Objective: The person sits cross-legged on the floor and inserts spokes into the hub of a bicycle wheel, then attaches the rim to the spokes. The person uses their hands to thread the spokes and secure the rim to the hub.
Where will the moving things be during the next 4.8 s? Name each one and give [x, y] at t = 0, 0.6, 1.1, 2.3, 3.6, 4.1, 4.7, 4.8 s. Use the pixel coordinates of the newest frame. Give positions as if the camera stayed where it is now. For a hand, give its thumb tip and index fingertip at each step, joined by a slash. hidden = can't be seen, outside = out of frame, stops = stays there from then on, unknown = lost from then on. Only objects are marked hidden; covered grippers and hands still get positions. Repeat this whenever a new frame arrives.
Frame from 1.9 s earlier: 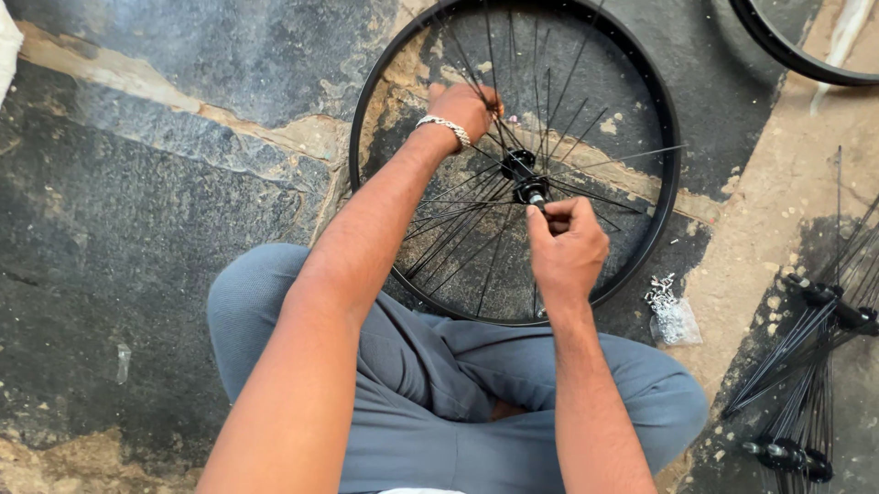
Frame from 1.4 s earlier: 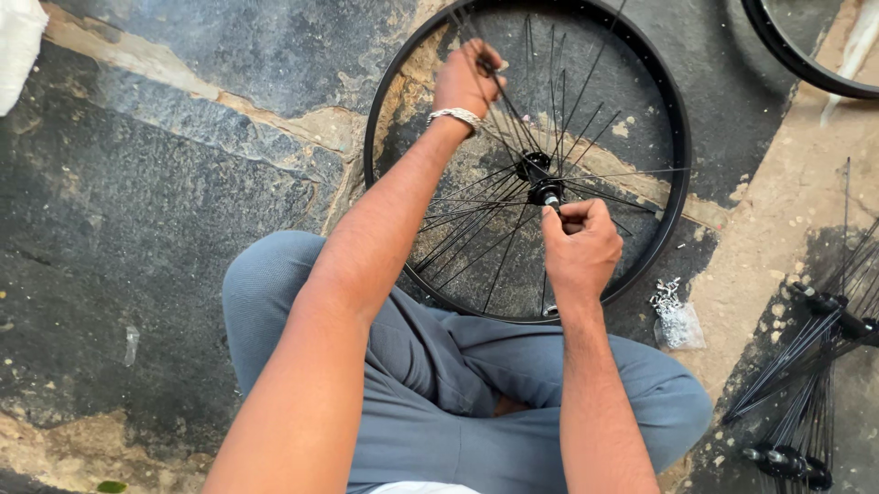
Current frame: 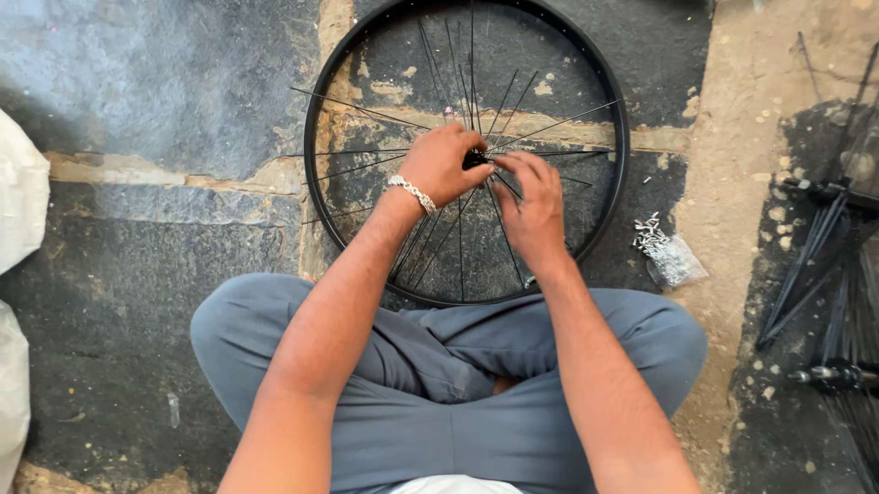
left hand: [490, 170]/[478, 149] [476, 171]/[467, 161] [479, 171]/[470, 160] [478, 141]/[462, 147] [474, 134]/[467, 139] [481, 131]/[475, 141] [477, 118]/[474, 123] [483, 120]/[482, 127]
right hand: [498, 187]/[502, 163] [485, 174]/[486, 162] [485, 175]/[484, 163] [479, 145]/[475, 140] [492, 181]/[492, 170] [505, 143]/[503, 146] [502, 135]/[498, 135] [505, 132]/[501, 137]

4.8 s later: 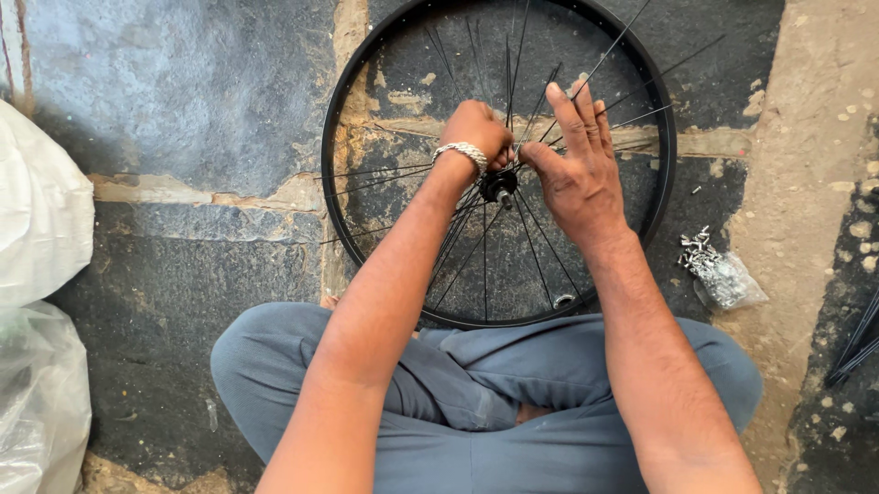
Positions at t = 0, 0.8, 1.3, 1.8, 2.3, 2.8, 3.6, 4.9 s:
black wheel hub with loose spokes: [499, 185] [492, 185] [495, 182] [495, 181] [492, 182] [479, 186] stops
left hand: [510, 133]/[508, 140] [543, 100]/[548, 77] [526, 117]/[523, 100] [501, 138]/[496, 129] [495, 132]/[499, 120] [491, 132]/[486, 117] [486, 137]/[488, 77] [492, 123]/[496, 119]
right hand: [532, 151]/[528, 157] [527, 167]/[525, 167] [546, 170]/[550, 144] [539, 186]/[524, 183] [509, 150]/[497, 129] [483, 131]/[475, 130] [487, 136]/[489, 143] [497, 119]/[489, 124]

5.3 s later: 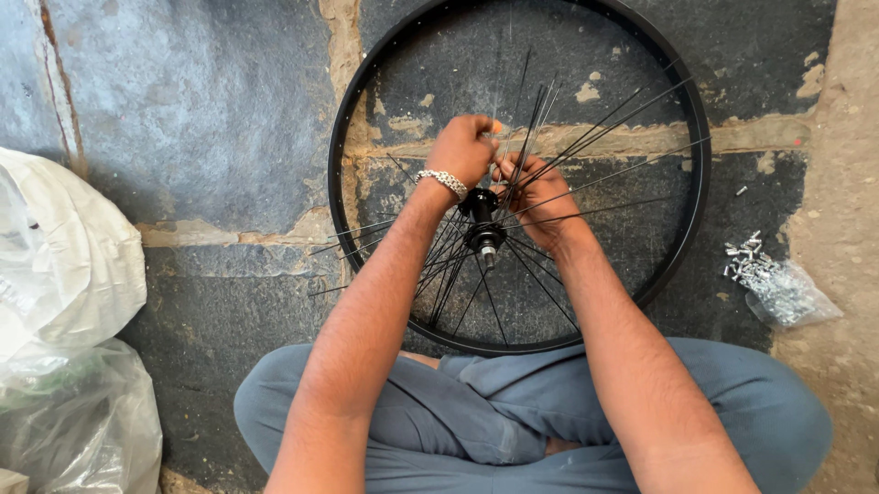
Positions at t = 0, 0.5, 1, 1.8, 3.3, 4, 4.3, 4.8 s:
black wheel hub with loose spokes: [483, 222] [488, 223] [485, 213] [495, 211] [499, 215] stops
left hand: [496, 137]/[497, 122] [521, 145]/[537, 124] [498, 136]/[512, 112] [476, 141]/[461, 118] [476, 107]/[480, 123] [482, 105]/[489, 126] [484, 111]/[473, 130] [475, 112]/[467, 131]
right hand: [499, 152]/[493, 155] [508, 143]/[498, 149] [520, 141]/[523, 134] [531, 175]/[522, 139] [510, 179]/[505, 156] [514, 181]/[511, 157] [516, 183]/[513, 159] [521, 184]/[517, 160]

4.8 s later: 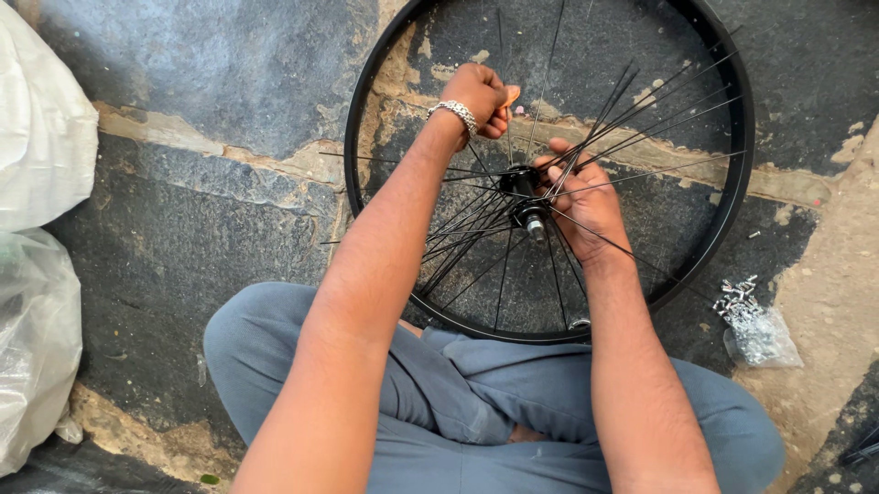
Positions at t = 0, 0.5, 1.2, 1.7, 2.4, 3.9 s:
left hand: [526, 79]/[512, 98] [499, 179]/[495, 153] [521, 111]/[517, 111] [528, 154]/[520, 147] [510, 168]/[505, 164] [503, 175]/[504, 163]

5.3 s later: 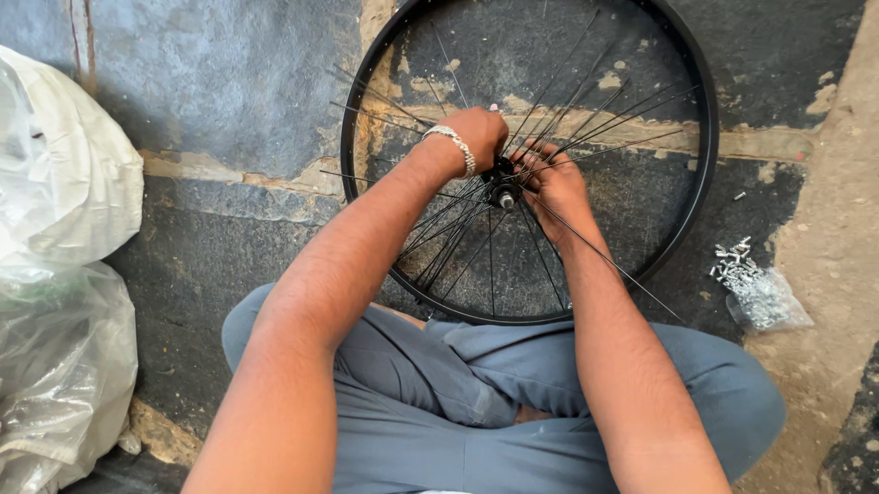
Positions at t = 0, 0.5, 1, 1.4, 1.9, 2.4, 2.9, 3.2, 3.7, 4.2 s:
black wheel hub with loose spokes: [503, 184] [498, 180] [503, 181] [473, 195] [483, 190] [481, 190] [492, 188] stops
left hand: [489, 156]/[494, 153] [462, 146]/[480, 133] [476, 142]/[473, 146] [474, 141]/[485, 139] [496, 152]/[509, 144] [447, 207]/[453, 201] [483, 167]/[492, 156] [487, 178]/[502, 168] [498, 168]/[490, 161] [492, 161]/[496, 148]
right hand: [529, 154]/[528, 143] [555, 184]/[535, 202] [580, 274]/[593, 260] [479, 247]/[483, 232] [477, 210]/[481, 205] [486, 208]/[492, 204] [489, 206]/[494, 201] [491, 202]/[499, 199] [491, 203]/[497, 197] [498, 201]/[505, 199]

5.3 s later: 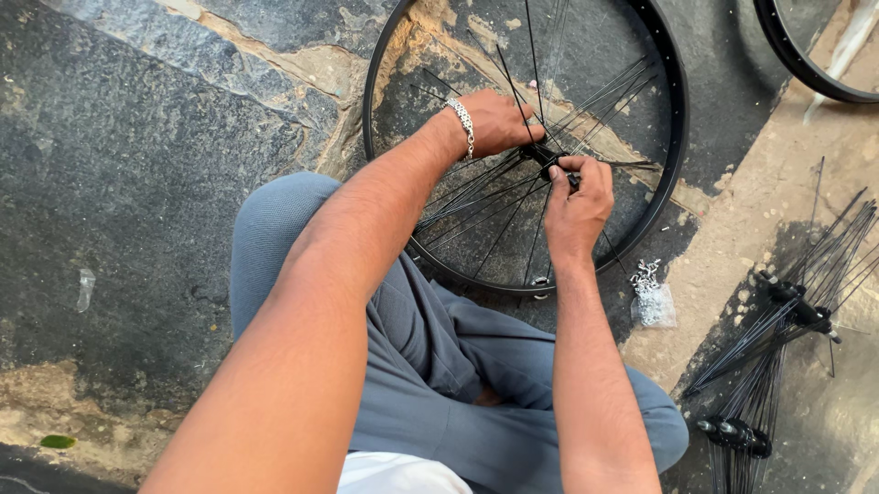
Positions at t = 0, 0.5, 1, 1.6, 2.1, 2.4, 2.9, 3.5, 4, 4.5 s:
left hand: [520, 135]/[537, 133] [497, 88]/[508, 85] [519, 114]/[516, 119] [531, 129]/[525, 126] [532, 136]/[533, 128] [540, 135]/[534, 126] [531, 129]/[536, 124] [518, 129]/[538, 119] [516, 198]/[512, 188] [522, 156]/[523, 155]
right hand: [557, 170]/[564, 167] [554, 174]/[558, 169] [556, 176]/[559, 172] [557, 180]/[565, 177] [554, 182]/[569, 181] [564, 183]/[575, 183] [568, 182]/[582, 189] [562, 180]/[572, 184] [560, 179]/[571, 185] [568, 177]/[583, 183]

